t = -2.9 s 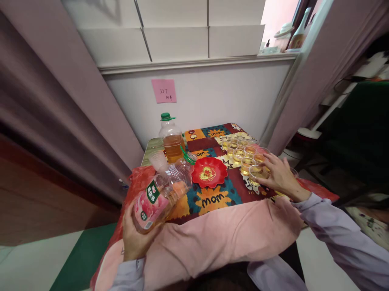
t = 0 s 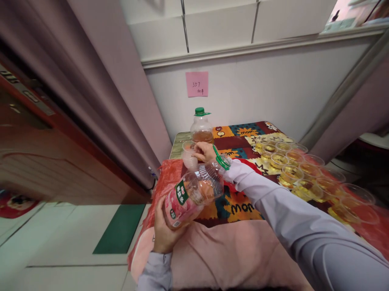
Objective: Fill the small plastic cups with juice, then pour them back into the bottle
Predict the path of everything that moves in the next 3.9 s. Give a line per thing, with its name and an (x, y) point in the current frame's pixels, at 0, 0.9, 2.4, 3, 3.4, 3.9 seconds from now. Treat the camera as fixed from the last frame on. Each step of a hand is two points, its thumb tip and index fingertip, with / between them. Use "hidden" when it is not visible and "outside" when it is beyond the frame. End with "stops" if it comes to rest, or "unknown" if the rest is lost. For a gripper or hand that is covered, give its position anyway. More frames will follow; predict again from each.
large juice bottle with pink label: hidden (190, 191) (193, 190) (199, 186) stops
small clear plastic cup: (190, 150) (239, 171) stops
right hand: (191, 154)/(195, 153) (241, 174)/(242, 170) (224, 193)/(212, 169) (226, 181)/(215, 171) (227, 182)/(216, 172) (231, 178)/(216, 171)

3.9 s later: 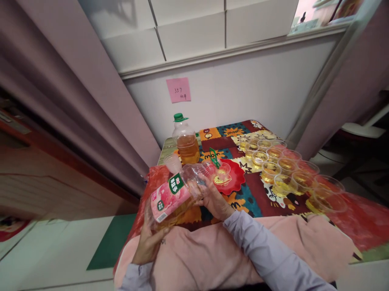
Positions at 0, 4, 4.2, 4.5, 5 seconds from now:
left hand: (169, 225)/(152, 198) (156, 218)/(149, 203) unknown
right hand: (208, 182)/(198, 176) (211, 175)/(202, 169) stops

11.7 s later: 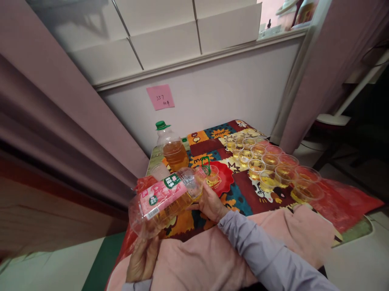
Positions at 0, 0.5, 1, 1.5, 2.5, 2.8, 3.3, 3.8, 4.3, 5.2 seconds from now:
large juice bottle with pink label: (168, 198) (168, 199) (169, 203) (167, 204) (162, 207) stops
small clear plastic cup: (212, 175) (212, 175) (212, 175) (212, 175) (212, 175) (211, 175) (211, 174) (287, 190) (292, 195) (288, 197)
left hand: (146, 234)/(142, 221) (140, 232)/(142, 218) (128, 238)/(142, 208) (160, 235)/(134, 218) stops
right hand: (202, 180)/(190, 178) (202, 181)/(190, 178) (196, 187)/(192, 176) (187, 195)/(186, 182) (216, 168)/(218, 161) (207, 177)/(211, 163) (208, 177)/(211, 163) (276, 196)/(281, 175) (282, 196)/(294, 180) (282, 197)/(286, 186)

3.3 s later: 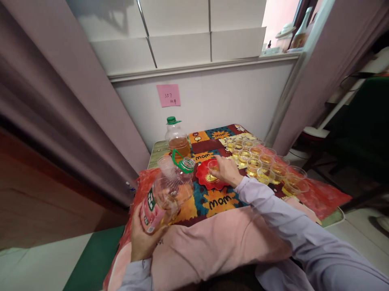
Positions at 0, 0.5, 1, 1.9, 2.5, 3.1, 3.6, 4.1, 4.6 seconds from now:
small clear plastic cup: (214, 168) (280, 182) (283, 186) (280, 189) stops
small clear plastic cup: hidden hidden hidden hidden hidden (165, 165) (171, 166) (174, 154) (213, 174)
right hand: (212, 170)/(214, 158) (271, 186)/(276, 169) (276, 186)/(285, 174) (275, 189)/(279, 180) (234, 178)/(234, 166) (170, 167)/(164, 163) (170, 167)/(171, 169) (174, 156)/(176, 158) (218, 174)/(216, 176)

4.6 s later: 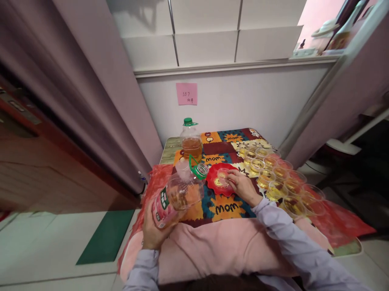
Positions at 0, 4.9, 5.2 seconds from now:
left hand: (175, 219)/(154, 200) (156, 205)/(161, 196) unknown
right hand: (228, 180)/(225, 181) (211, 173)/(203, 179) (211, 173)/(203, 179)

